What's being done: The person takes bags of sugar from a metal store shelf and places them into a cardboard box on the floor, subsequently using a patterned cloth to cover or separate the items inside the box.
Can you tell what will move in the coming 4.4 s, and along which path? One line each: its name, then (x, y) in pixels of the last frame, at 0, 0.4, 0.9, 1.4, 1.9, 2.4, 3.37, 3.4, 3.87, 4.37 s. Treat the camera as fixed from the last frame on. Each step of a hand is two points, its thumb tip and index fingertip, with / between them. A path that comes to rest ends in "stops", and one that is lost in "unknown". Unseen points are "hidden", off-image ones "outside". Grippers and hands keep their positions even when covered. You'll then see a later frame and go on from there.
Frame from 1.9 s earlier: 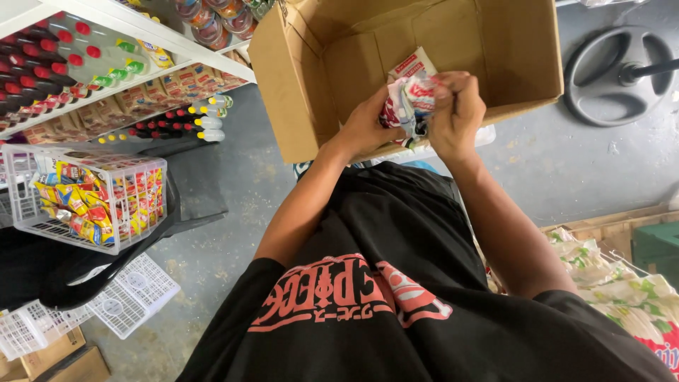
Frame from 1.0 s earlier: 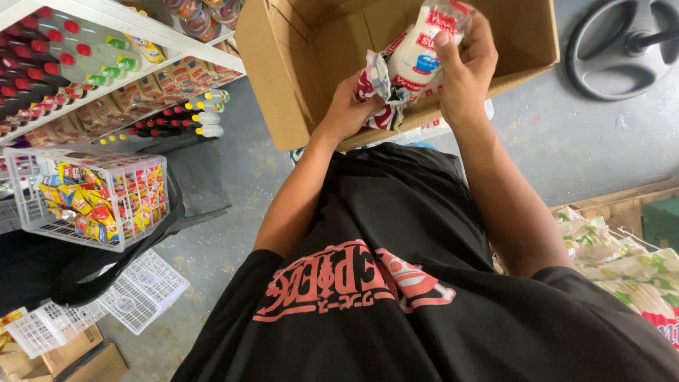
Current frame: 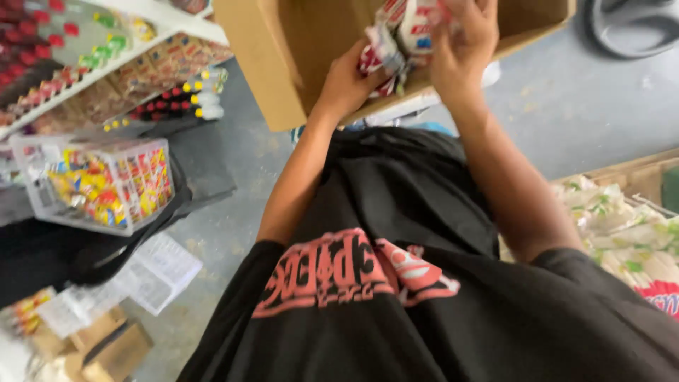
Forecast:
red and white patterned cloth: (381, 62) (382, 58) (382, 65) (385, 64) (372, 59) (367, 64) (367, 61) (368, 63) stops
white sugar bag with red and blue label: (418, 30) (411, 27) (413, 39) (405, 37) (409, 36) (401, 36) (399, 32) stops
left hand: (391, 73)/(383, 49) (395, 78)/(386, 37) (399, 81)/(391, 47) (405, 94)/(393, 45) (390, 70)/(390, 58) (384, 69)/(382, 61) (382, 62)/(379, 52) (382, 63)/(381, 53) (385, 75)/(380, 64) (387, 77)/(376, 58)
right hand: (438, 28)/(437, 21) (432, 30)/(428, 25) (425, 16)/(426, 20) (408, 36)/(412, 30) (430, 22)/(421, 21) outside/(429, 7) (429, 1)/outside (425, 4)/(414, 1) (366, 56)/(392, 13) (395, 16)/(402, 32)

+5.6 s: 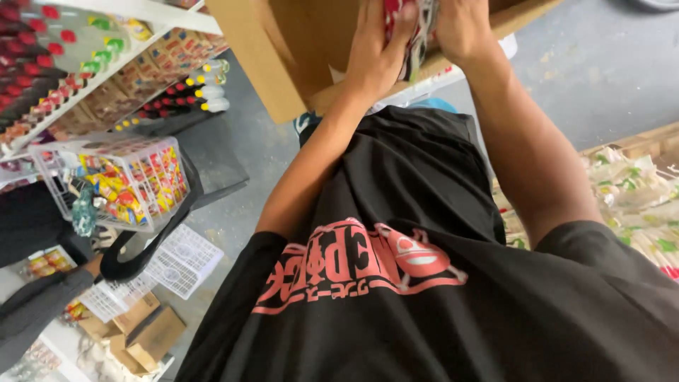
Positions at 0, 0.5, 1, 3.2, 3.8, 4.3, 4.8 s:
red and white patterned cloth: (407, 27) (423, 16) (419, 24) (399, 19) (405, 20) (401, 38) (396, 49)
white sugar bag with red and blue label: hidden hidden hidden outside (440, 3) (427, 3) (411, 9)
left hand: (410, 20)/outside (442, 25)/outside (447, 40)/(405, 15) (409, 23)/outside outside outside outside

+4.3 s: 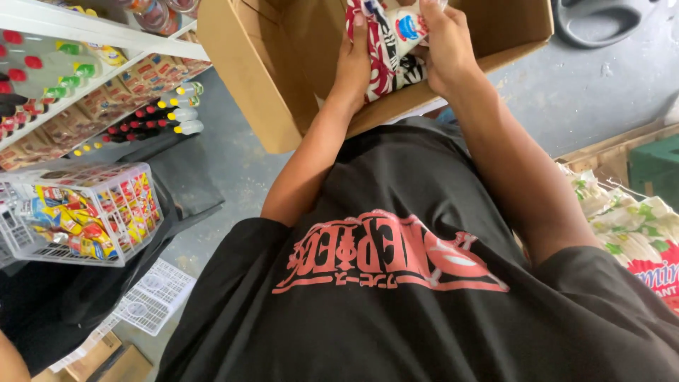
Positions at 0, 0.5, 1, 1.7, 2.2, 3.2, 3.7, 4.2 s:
red and white patterned cloth: (382, 57) (377, 67) (372, 73) (361, 51) (388, 35) (361, 81) (379, 74) (393, 46)
white sugar bag with red and blue label: (406, 25) (396, 30) (387, 35) (400, 16) (417, 10) (400, 61) (421, 41) (428, 25)
left hand: (356, 17)/(365, 12) (350, 14)/(383, 22) (353, 19)/(382, 18) (335, 15)/(350, 14) (410, 54)/outside (369, 62)/(381, 41) (382, 31)/(405, 34) (376, 22)/(386, 1)
right hand: outside/(408, 10) (418, 6)/(402, 14) (388, 48)/(381, 33) outside/(422, 7) outside (427, 29)/(406, 27) outside/(431, 5) outside/(453, 6)

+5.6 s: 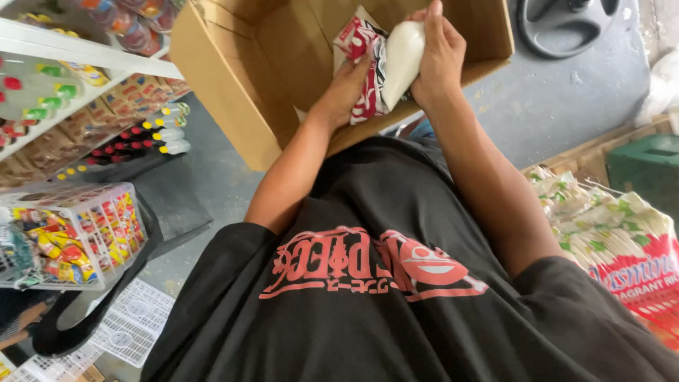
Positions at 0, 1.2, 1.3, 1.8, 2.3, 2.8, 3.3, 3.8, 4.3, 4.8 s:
red and white patterned cloth: (367, 74) (375, 75) (367, 77) (362, 87) (389, 54) (376, 61) (371, 45) (379, 60) (430, 204) (426, 240)
white sugar bag with red and blue label: (402, 62) (391, 45) (388, 41) (386, 46) (398, 33) (400, 33) (405, 22) (395, 55) (375, 34) (343, 78)
left hand: (369, 50)/(386, 57) (374, 56)/(374, 47) (353, 43)/(371, 45) (352, 33)/(386, 43) (398, 74)/(388, 24) (391, 74)/(375, 22) (396, 82)/(407, 43) (399, 80)/(375, 17) (335, 95)/(329, 69) (376, 86)/(373, 73)
right hand: (439, 3)/(416, 19) (433, 8)/(413, 18) (427, 6)/(405, 14) (413, 16)/(389, 16) (399, 18)/(381, 23) (432, 6)/(410, 6) (399, 23)/(395, 36) (397, 28)/(392, 24) outside/(406, 9) (359, 39)/(351, 41)

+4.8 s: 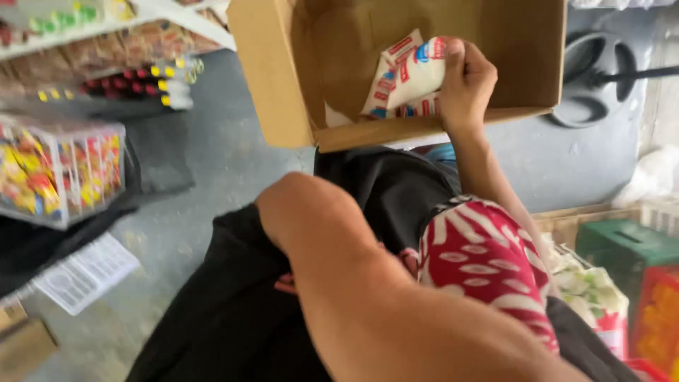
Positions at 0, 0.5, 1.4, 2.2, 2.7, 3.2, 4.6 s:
red and white patterned cloth: (483, 271) (430, 53) (404, 64) (413, 54) (424, 73) (419, 43) (386, 53)
white sugar bag with red and blue label: (418, 72) (470, 37) (444, 52) (449, 51) (474, 30) outside (419, 53)
left hand: (488, 99)/(487, 84) outside/(425, 9) (416, 26)/(407, 24) (414, 45)/(412, 23) (401, 29)/(429, 29) (451, 22)/(419, 12) (409, 46)/(393, 19)
right hand: (455, 37)/(442, 36) (495, 18)/(470, 30) (495, 16)/(474, 23) (494, 14)/(476, 23) outside (459, 7)/outside (418, 69)/(421, 32)

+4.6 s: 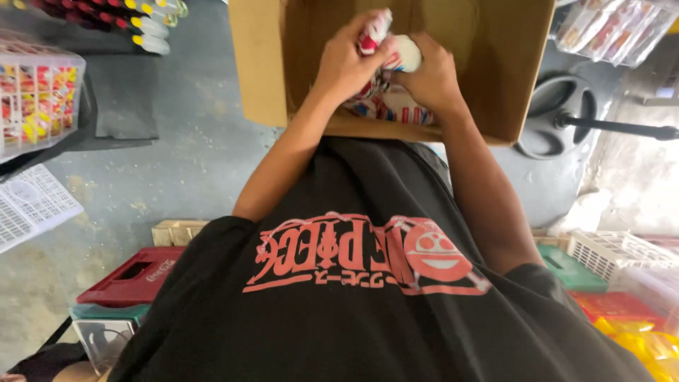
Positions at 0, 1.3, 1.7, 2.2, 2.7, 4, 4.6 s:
red and white patterned cloth: (370, 45) (339, 54) (369, 63) (362, 70) (353, 68) (348, 60) (364, 63)
white sugar bag with red and blue label: (400, 54) (428, 48) (427, 50) (404, 58) (380, 68) (385, 57) (411, 43)
left hand: (393, 43)/(381, 13) (346, 20)/(336, 17) (375, 69)/(374, 50) (377, 35)/(378, 33) (373, 27)/(375, 34) (360, 26)/(354, 29) (378, 33)/(379, 36)
right hand: (397, 70)/(405, 34) (420, 65)/(420, 41) (439, 74)/(445, 22) (402, 62)/(398, 36) (385, 95)/(386, 58) (378, 83)/(385, 64) (408, 43)/(405, 28)

